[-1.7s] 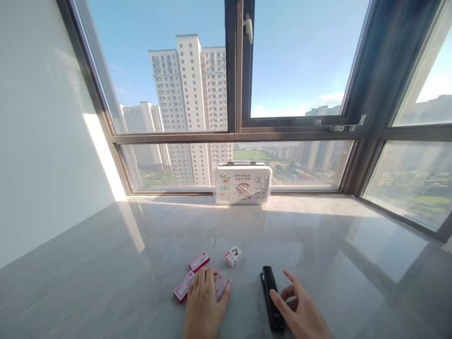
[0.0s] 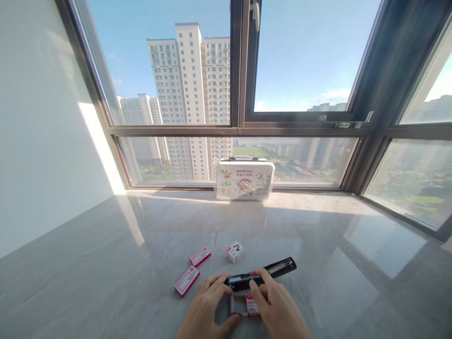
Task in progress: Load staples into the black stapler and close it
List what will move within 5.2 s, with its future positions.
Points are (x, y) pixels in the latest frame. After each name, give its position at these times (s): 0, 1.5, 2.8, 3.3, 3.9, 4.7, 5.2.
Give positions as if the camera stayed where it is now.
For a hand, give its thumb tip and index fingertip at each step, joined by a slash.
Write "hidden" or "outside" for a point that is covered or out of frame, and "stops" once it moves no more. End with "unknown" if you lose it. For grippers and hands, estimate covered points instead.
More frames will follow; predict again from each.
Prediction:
black stapler: (261, 274) (261, 274) (252, 271) (253, 271) (271, 284) (203, 277) (201, 276)
pink staple box: (249, 304) (249, 302) (206, 291) (192, 280) (229, 269) hidden hidden
pink staple box: (201, 256) (201, 256) (201, 256) (201, 256) (224, 252) (188, 259) (185, 257)
small white box: (234, 251) (234, 251) (234, 251) (234, 251) (234, 251) (197, 262) (194, 261)
left hand: (233, 320)/(234, 299) (238, 299)/(238, 311) (211, 290)/(208, 288) (195, 282)/(195, 256) (235, 268)/(229, 246) (194, 280)/(198, 259) (191, 278)/(196, 257)
right hand: (253, 283)/(252, 281) (267, 290)/(278, 314) (253, 274)/(255, 270) (254, 274)/(256, 271) (266, 277)/(274, 295) (202, 281)/(202, 265) (201, 279)/(197, 275)

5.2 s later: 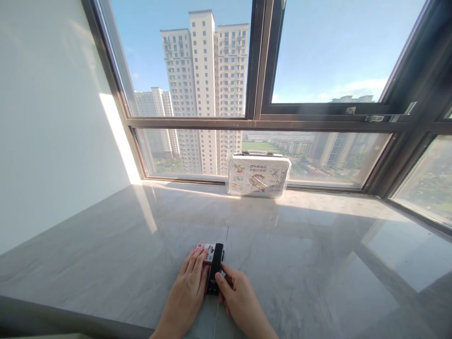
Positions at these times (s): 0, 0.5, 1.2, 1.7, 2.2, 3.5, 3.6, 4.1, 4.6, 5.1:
left hand: (206, 269)/(210, 250) (196, 264)/(199, 249) (255, 277)/(245, 255) (255, 271)/(243, 251) (255, 269)/(245, 250) (265, 282)/(261, 258) (265, 282)/(261, 258) (268, 280)/(262, 256) stops
right hand: (217, 272)/(212, 267) (235, 265)/(232, 259) (304, 279)/(297, 270) (302, 279)/(295, 271) (298, 282)/(290, 271) unknown

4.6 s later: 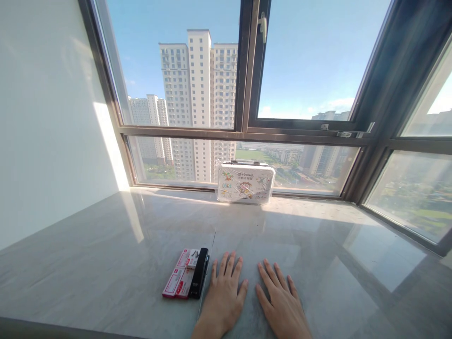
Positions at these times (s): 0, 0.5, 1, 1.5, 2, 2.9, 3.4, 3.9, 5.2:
black stapler: (199, 273) (199, 273) (199, 273) (199, 273) (199, 273) (199, 273) (199, 273) (231, 269) (259, 270)
pink staple box: (185, 283) (185, 283) (185, 283) (185, 283) (185, 283) (185, 283) (185, 283) (185, 283) (239, 300)

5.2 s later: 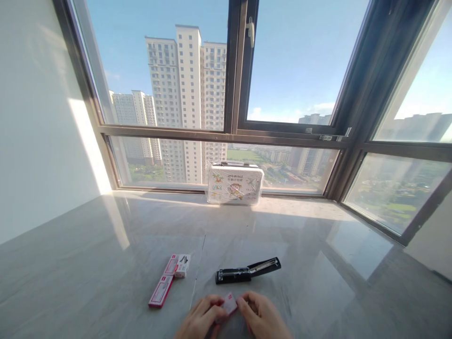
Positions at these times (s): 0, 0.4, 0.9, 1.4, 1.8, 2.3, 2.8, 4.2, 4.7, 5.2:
pink staple box: (229, 304) (241, 302) (237, 295) (228, 302) (226, 302) (244, 300) (241, 304) (236, 304) stops
left hand: (211, 323)/(226, 318) (223, 317)/(236, 291) (222, 318)/(230, 281) (219, 313)/(221, 270) (218, 314)/(222, 276) (221, 304)/(216, 297) (220, 282)/(218, 274) (224, 285)/(228, 284) (223, 285)/(227, 288) (224, 284)/(224, 285)
right hand: (239, 298)/(239, 309) (251, 292)/(255, 304) (251, 284)/(254, 278) (235, 300)/(230, 304) (232, 297)/(228, 300) (257, 297)/(253, 285) (242, 305)/(239, 294) (234, 272)/(237, 283) (236, 279)/(237, 287) (232, 278)/(233, 284)

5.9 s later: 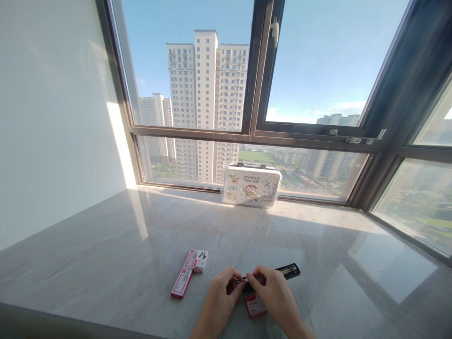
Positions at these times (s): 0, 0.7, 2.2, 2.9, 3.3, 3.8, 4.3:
black stapler: (267, 278) (265, 276) (268, 279) (254, 278) (283, 287) (265, 295) (265, 296)
left hand: (242, 284)/(244, 285) (246, 286)/(249, 280) (243, 290)/(245, 280) (238, 287)/(245, 275) (246, 318)/(266, 298) (251, 331)/(256, 283) (175, 284)/(185, 271)
right hand: (249, 273)/(253, 285) (247, 277)/(250, 287) (285, 288)/(287, 298) (256, 282)/(261, 288) (278, 275)/(275, 284) (264, 288)/(255, 285) (273, 291)/(267, 287)

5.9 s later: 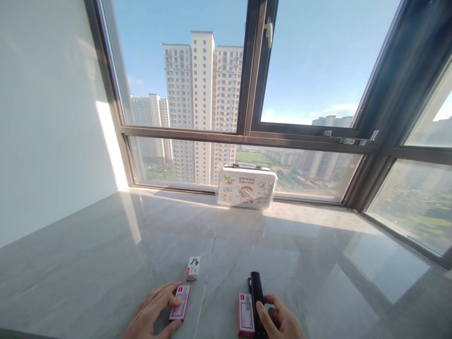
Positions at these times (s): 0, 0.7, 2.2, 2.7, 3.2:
black stapler: (257, 302) (258, 300) (352, 294) (359, 294) (359, 294)
pink staple box: (246, 315) hidden (343, 314) (351, 312) (351, 312)
pink staple box: (180, 301) (249, 307) (343, 302) (353, 303) (353, 303)
pink staple box: (179, 309) (248, 314) (342, 309) (352, 308) (352, 308)
small white box: (194, 267) (194, 267) (325, 276) (333, 278) (333, 278)
left hand: (178, 319)/(179, 308) outside/(247, 282) unknown
right hand: (258, 300)/(258, 307) (265, 301)/(262, 302) (351, 327)/(335, 305) outside/(385, 325) (289, 321)/(297, 336)

